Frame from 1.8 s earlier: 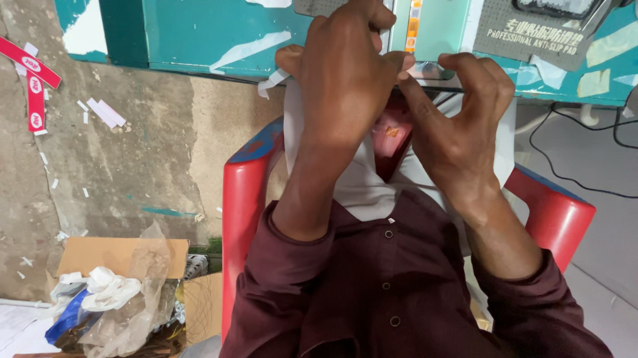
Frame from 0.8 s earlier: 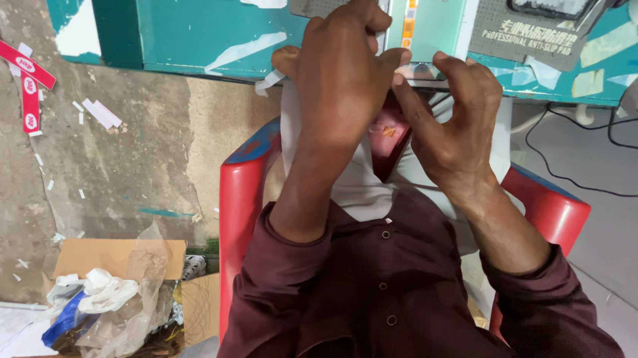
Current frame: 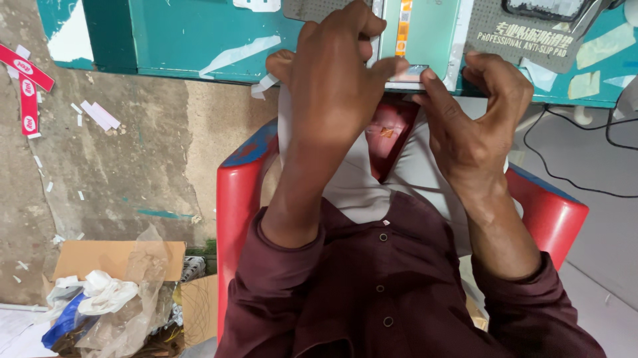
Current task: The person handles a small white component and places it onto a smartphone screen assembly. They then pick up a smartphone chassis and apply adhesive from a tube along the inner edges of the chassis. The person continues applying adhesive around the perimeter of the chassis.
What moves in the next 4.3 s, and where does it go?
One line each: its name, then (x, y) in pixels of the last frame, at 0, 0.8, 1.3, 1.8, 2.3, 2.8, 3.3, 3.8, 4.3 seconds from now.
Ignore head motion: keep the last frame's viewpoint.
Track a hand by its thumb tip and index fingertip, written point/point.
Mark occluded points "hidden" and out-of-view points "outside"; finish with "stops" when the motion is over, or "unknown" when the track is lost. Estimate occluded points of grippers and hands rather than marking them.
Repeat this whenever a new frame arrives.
green phone screen assembly with orange flex cable: (418, 28) (418, 30) (416, 27) (418, 9) (421, 3) (418, 6) (416, 7) outside outside
white screen packaging sleeve: (461, 32) (459, 34) (459, 32) (463, 13) (467, 5) (463, 9) (460, 10) outside outside
left hand: (397, 68)/(372, 39) (394, 77)/(376, 32) (397, 76)/(374, 31) (397, 77)/(375, 32) (395, 77)/(375, 32) (395, 76)/(375, 30) (394, 77)/(374, 32) (393, 69)/(365, 15) (360, 40)/outside
right hand: (419, 96)/(424, 71) (417, 104)/(440, 67) (409, 109)/(432, 67) (398, 113)/(427, 56) (395, 130)/(442, 46) (405, 123)/(429, 67) (407, 117)/(429, 66) (419, 88)/(495, 23) (375, 76)/outside

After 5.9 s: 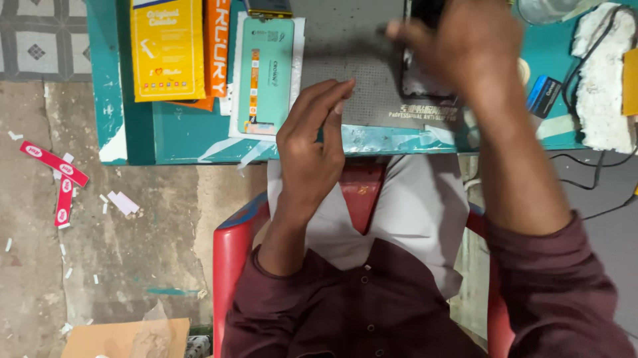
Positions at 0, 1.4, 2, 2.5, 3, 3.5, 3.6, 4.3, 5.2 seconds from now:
white screen packaging sleeve: (297, 78) (297, 78) (297, 78) (297, 78) (297, 78) (297, 78) (297, 78) (289, 62) (287, 71)
black and silver phone chassis: (424, 55) (371, 98) (395, 73) (384, 52) (380, 49) (377, 50) (376, 50) (380, 51) (382, 51)
left hand: (338, 102)/(349, 79) (392, 170)/(350, 25) (395, 162)/(378, 23) (388, 145)/(367, 38) (382, 154)/(363, 47) (380, 165)/(360, 57) (374, 157)/(350, 65) (284, 101)/(217, 72) (279, 112)/(213, 82)
right hand: (399, 44)/outside (375, 122)/(423, 52) (377, 102)/(445, 32) (360, 75)/(411, 7) (359, 78)/(404, 22) (365, 80)/(402, 33) (364, 82)/(402, 34) (361, 89)/(409, 34) (364, 89)/(411, 33)

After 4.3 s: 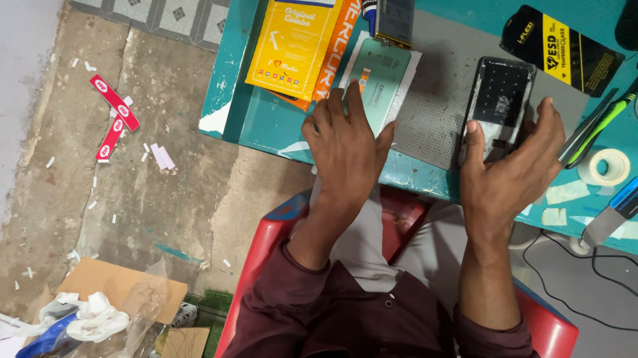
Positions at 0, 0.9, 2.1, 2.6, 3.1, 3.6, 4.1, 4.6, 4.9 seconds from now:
green phone screen assembly with orange flex cable: (375, 85) (371, 97) (372, 97) (372, 97) (372, 97) (372, 97) (372, 97) (365, 101) (362, 94)
black and blue adhesive tube: (370, 8) (370, 8) hidden hidden (444, 47) (447, 220) (431, 226) (362, 224) (356, 202)
small blue tube cap: hidden hidden hidden hidden hidden (489, 209) (462, 223) (390, 227) (376, 203)
right hand: (469, 140)/(546, 109) (472, 140)/(547, 109) (479, 126)/(560, 101) (480, 128)/(562, 103) (483, 157)/(529, 145) (430, 251)/(441, 239) (420, 254)/(424, 239) (366, 160)/(364, 145) (355, 162)/(358, 139)

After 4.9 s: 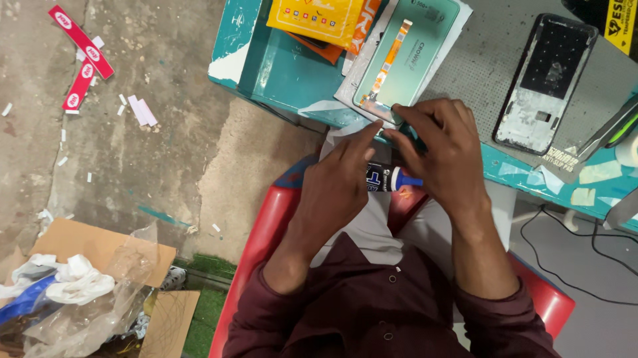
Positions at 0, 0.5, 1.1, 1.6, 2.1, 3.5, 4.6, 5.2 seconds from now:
green phone screen assembly with orange flex cable: (406, 56) (407, 53) (409, 55) (405, 57) (405, 57) (402, 55) (397, 134) (386, 186)
black and blue adhesive tube: (379, 178) (381, 170) (378, 167) (373, 168) (373, 166) (372, 164) (381, 223) (387, 270)
small blue tube cap: (415, 182) (414, 177) (409, 172) (405, 173) (404, 170) (404, 168) (406, 224) (414, 271)
left hand: (367, 154)/(379, 122) (361, 150)/(383, 107) (362, 147)/(381, 105) (358, 146)/(377, 106) (355, 146)/(379, 106) (355, 145)/(377, 106) (362, 209)/(381, 172) (372, 251)/(382, 221)
right hand: (390, 135)/(399, 109) (393, 129)/(397, 110) (405, 116)/(398, 113) (388, 116)/(393, 118) (398, 108)/(407, 108) (396, 105)/(416, 97) (405, 177)/(412, 174) (407, 219)/(409, 214)

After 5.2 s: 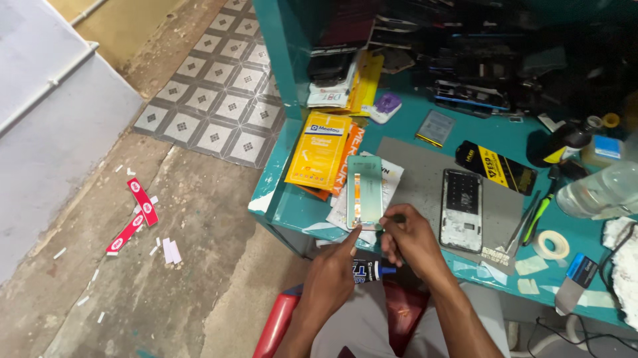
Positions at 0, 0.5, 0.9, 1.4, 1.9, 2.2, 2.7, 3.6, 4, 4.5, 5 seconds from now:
green phone screen assembly with orange flex cable: (365, 192) (346, 58) stops
black and silver phone chassis: (462, 211) (462, 211) (462, 211) (462, 211) (462, 211) (462, 211) (462, 211) (462, 211) (462, 211) (578, 11) (521, 62)
black and blue adhesive tube: (365, 271) (404, 185) (450, 194) (478, 192) (491, 218) (502, 220) (491, 221) (565, 185) (568, 91) (563, 54) (540, 79)
small blue tube cap: (391, 271) (408, 153) (475, 199) (483, 163) (458, 215) (449, 208) (433, 218) (423, 126) (413, 95) (403, 60) (403, 60)
left hand: (350, 254)/(358, 225) (398, 189)/(396, 166) (446, 199)/(454, 170) (464, 197)/(469, 172) (477, 231)/(478, 214) (465, 237)/(477, 236) (444, 218)/(466, 200) (444, 113)/(457, 114) (483, 53)/(486, 7) (482, 126)/outside (484, 156)/(512, 18)
right hand: (383, 222)/(386, 217) (404, 215)/(419, 192) (434, 203)/(450, 189) (457, 212)/(486, 187) (489, 219)/(501, 212) (496, 219)/(495, 206) (475, 227)/(477, 209) (553, 178)/(561, 165) (566, 93)/(571, 82) (565, 52)/(563, 45) (551, 75)/(539, 71)

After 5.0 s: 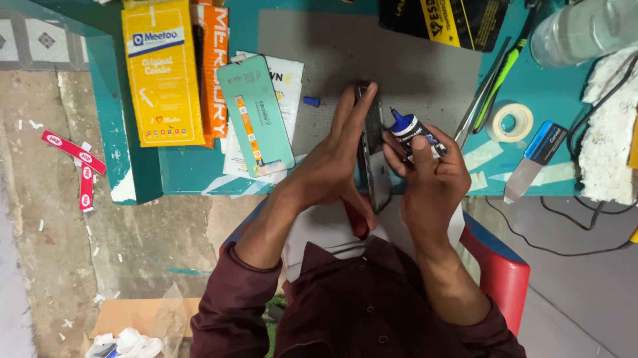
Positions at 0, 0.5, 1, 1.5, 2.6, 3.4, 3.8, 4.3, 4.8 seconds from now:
black and silver phone chassis: (374, 147) (369, 157) (367, 157) (357, 176) stops
black and blue adhesive tube: (417, 138) (441, 154) (434, 133) (413, 118) (405, 116) (404, 118) (404, 121) (404, 124) (402, 129)
left hand: (378, 227)/(366, 88) (384, 227)/(351, 96) (379, 230)/(345, 102) (376, 242)/(341, 118) (373, 240)/(346, 112) (370, 238)/(337, 116) (374, 232)/(339, 120) (368, 241)/(339, 120) (375, 243)/(349, 119)
right hand: (421, 138)/(419, 125) (441, 154)/(437, 141) (430, 134)/(432, 121) (408, 118)/(420, 106) (399, 118)/(411, 107) (399, 123)/(410, 109) (397, 122)/(408, 111) (404, 129)/(409, 116) (400, 129)/(407, 118)

